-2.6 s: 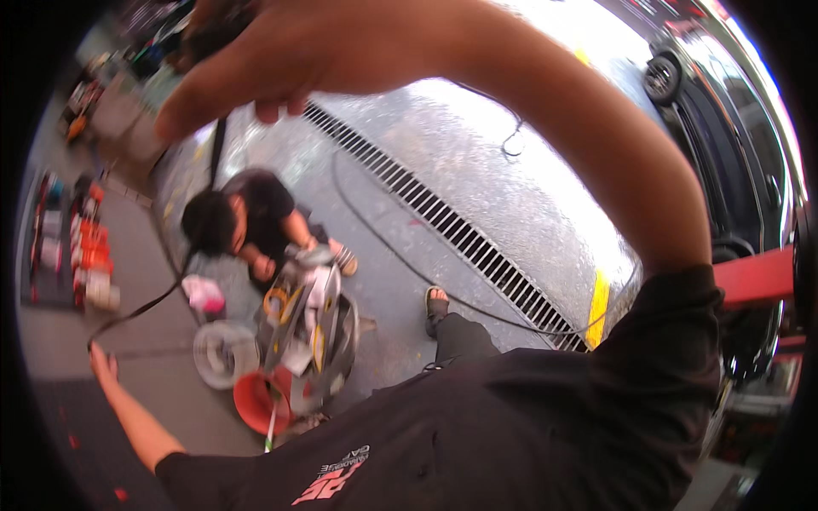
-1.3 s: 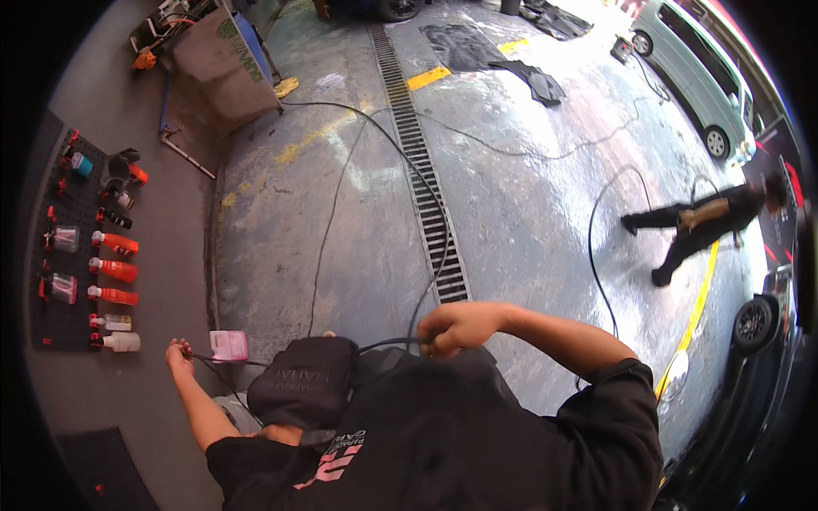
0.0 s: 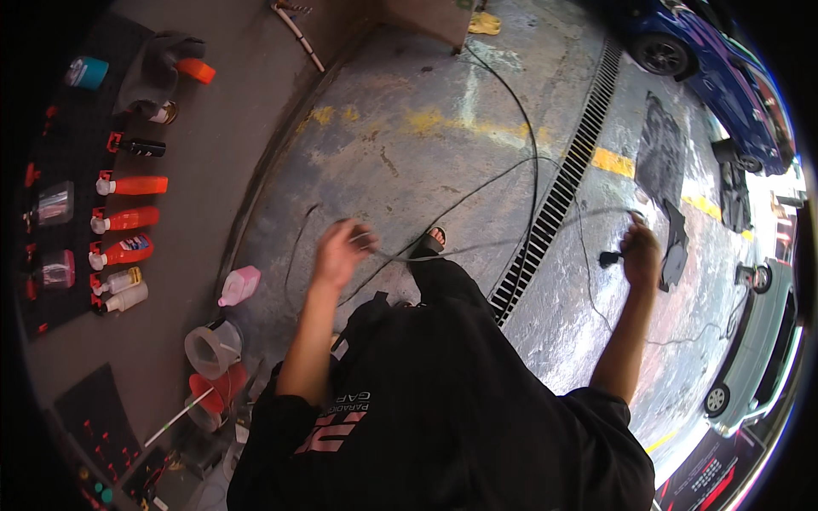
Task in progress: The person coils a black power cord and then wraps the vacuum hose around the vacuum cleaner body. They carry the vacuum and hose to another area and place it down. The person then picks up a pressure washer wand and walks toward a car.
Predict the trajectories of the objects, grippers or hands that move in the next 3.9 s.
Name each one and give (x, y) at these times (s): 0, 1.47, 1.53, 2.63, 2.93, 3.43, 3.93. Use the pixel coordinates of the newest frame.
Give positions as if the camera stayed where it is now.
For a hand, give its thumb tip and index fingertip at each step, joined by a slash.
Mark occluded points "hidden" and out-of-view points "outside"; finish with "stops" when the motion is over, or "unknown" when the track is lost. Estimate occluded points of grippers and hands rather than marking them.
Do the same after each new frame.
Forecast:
black power cord: (492, 245) (529, 247) (524, 257) (574, 379) (574, 434) (597, 242) (576, 172)
left hand: (345, 227)/(353, 226) (446, 54)/(449, 59) (473, 70)/(476, 76) (550, 141)/(550, 140) (546, 114)/(544, 114) (593, 209)/(588, 209) (575, 166)/(571, 181)
right hand: (640, 227)/(631, 216) (601, 484)/(604, 477) (608, 447)/(607, 440) (605, 459)/(612, 450) outside/(579, 507) (604, 255)/(595, 251) (577, 160)/(564, 161)

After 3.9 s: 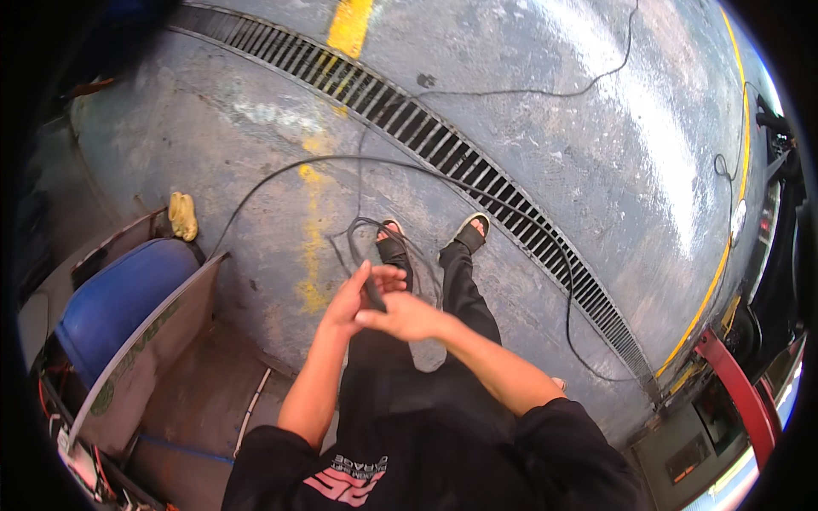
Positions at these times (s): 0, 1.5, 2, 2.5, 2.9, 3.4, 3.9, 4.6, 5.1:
black power cord: (373, 268) (457, 248) (653, 280) (654, 503) (679, 388) (758, 344) hidden hidden hidden
left hand: (363, 260)/(390, 274) (472, 303)/(468, 300) (414, 271)/(415, 276) (685, 213)/(681, 232) (644, 119)/(644, 133) (776, 278)/(769, 278) unknown
right hand: (355, 316)/(358, 297) (437, 279)/(426, 288) (632, 367)/(607, 391) outside outside (751, 359)/(754, 355) unknown

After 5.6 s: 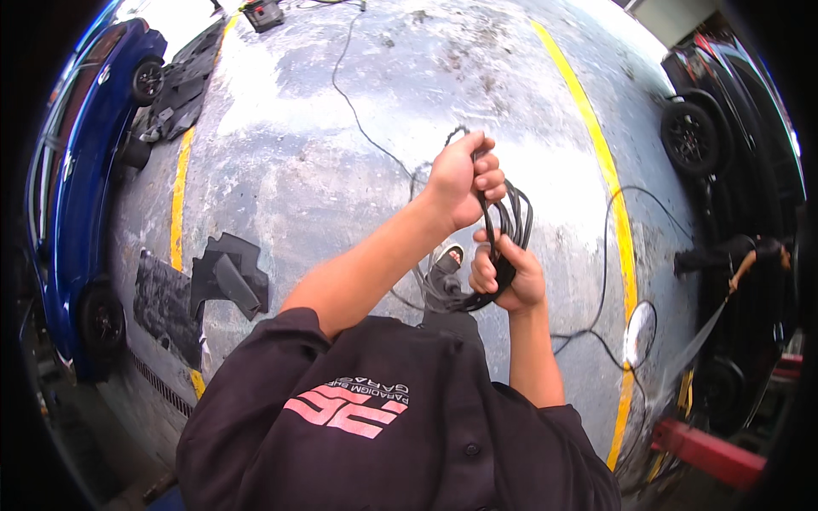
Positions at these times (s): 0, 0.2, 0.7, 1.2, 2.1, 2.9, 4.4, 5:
black power cord: (479, 249) (501, 200) (640, 82) (548, 33) outside outside outside outside
left hand: (479, 134)/(488, 147) (425, 134)/(426, 139) (332, 116)/(337, 113) (481, 4)/(487, 6) outside outside outside outside
right hand: (510, 235)/(479, 235) (543, 167)/(536, 176) (729, 130)/(726, 126) (586, 41)/(575, 35) outside outside outside outside

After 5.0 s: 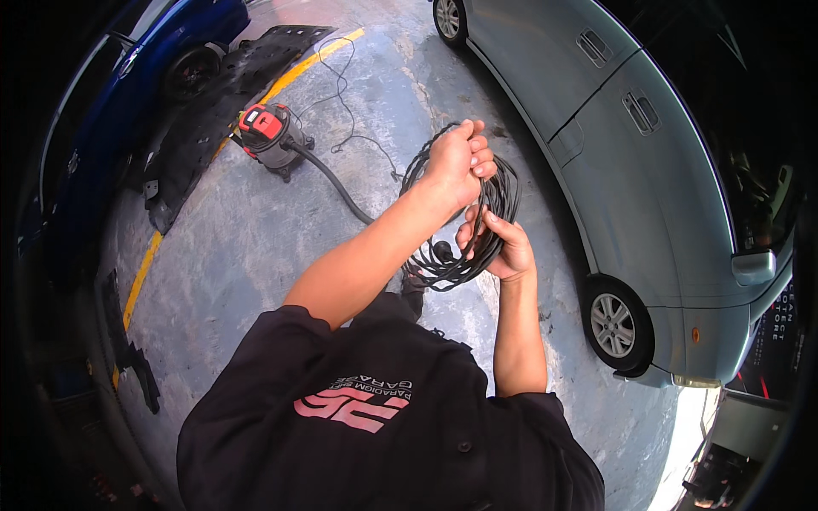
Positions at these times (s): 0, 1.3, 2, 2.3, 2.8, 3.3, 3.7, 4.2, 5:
black power cord: (460, 217) (510, 67) (504, 46) (527, 61) (545, 47) (513, 22) (448, 27) (418, 21) (523, 23)
left hand: (468, 122)/(481, 127) (487, 45)/(489, 51) (432, 70)/(437, 92) (450, 68)/(451, 70) (344, 86)/(345, 97) (370, 37)/(372, 38) (436, 2)/(433, 3) outside/(395, 3) (377, 38)/(382, 37)
right hand: (490, 213)/(469, 215) (524, 64)/(516, 61) (520, 11)/(510, 15) (618, 37)/(603, 31) (725, 129)/(721, 126) (604, 46)/(594, 45) (466, 30)/(462, 36) (449, 1)/(439, 3) (613, 34)/(603, 31)

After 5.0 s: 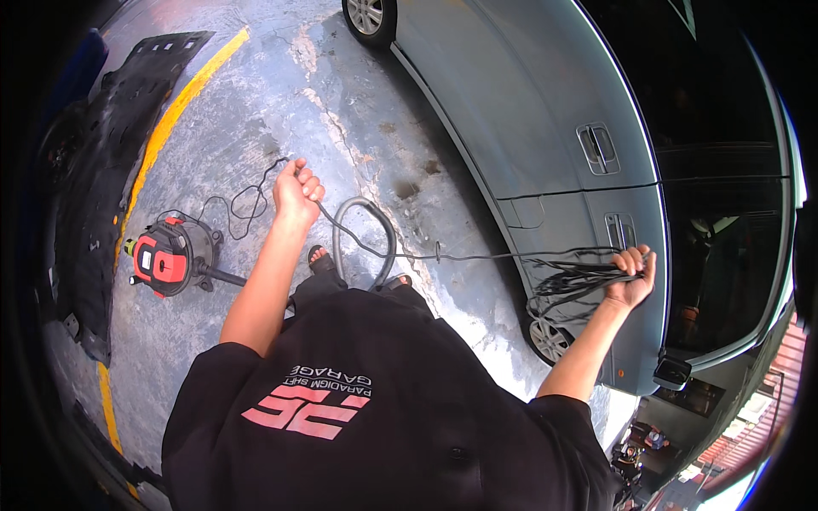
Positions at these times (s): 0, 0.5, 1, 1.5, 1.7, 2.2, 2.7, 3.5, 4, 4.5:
black power cord: (575, 278) (410, 203) (434, 223) (565, 293) (554, 296) (462, 228) (350, 195) (547, 144) (413, 93) (210, 80)
left hand: (294, 162)/(303, 162) (397, 88)/(409, 93) (320, 162)/(321, 157) (202, 216)/(205, 223) (209, 218)/(197, 208) (179, 218)/(188, 226) (308, 107)/(325, 109) (207, 224)/(207, 225) (203, 172)/(212, 171) (165, 131)/(166, 128)
right hand: (654, 255)/(648, 250) (447, 193)/(434, 185) (538, 208)/(512, 185) (679, 275)/(672, 289) (665, 257)/(662, 269) (562, 187)/(556, 185) (395, 173)/(374, 182) (685, 155)/(680, 154) (449, 33)/(447, 37) (216, 57)/(221, 64)

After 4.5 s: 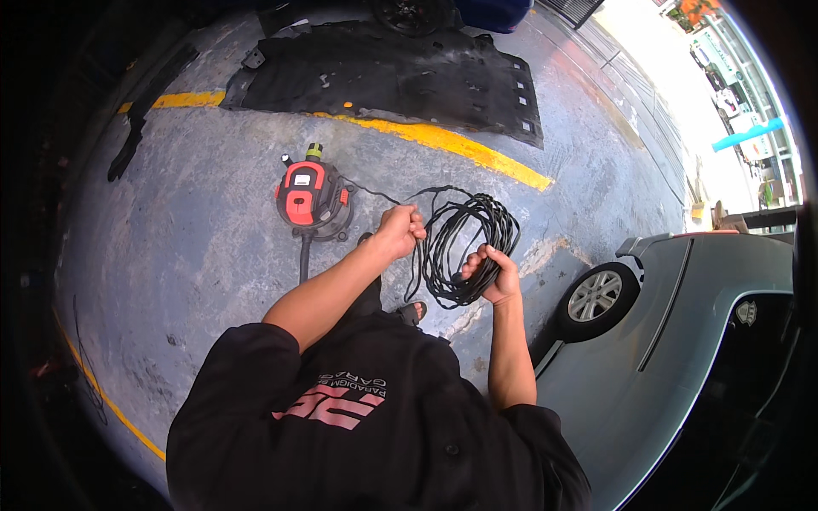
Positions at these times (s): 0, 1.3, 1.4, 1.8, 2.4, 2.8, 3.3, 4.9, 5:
black power cord: (468, 249) (481, 178) (483, 165) (503, 152) (357, 174) (298, 200) (298, 201) (311, 192) (311, 192)
left hand: (413, 207)/(416, 208) (364, 191)/(367, 193) (370, 191)/(372, 193) (319, 162)/(310, 161) (305, 184)/(286, 188) (277, 196)/(292, 193) (288, 201)/(292, 205) (349, 244)/(341, 258) (359, 299)/(356, 312)
right hand: (492, 250)/(484, 258) (554, 152)/(550, 158) (544, 146)/(540, 151) (524, 126)/(523, 130) (356, 158)/(357, 161) (279, 181)/(282, 185) (287, 175)/(297, 170) (311, 167)/(317, 166) (321, 173)/(322, 165)

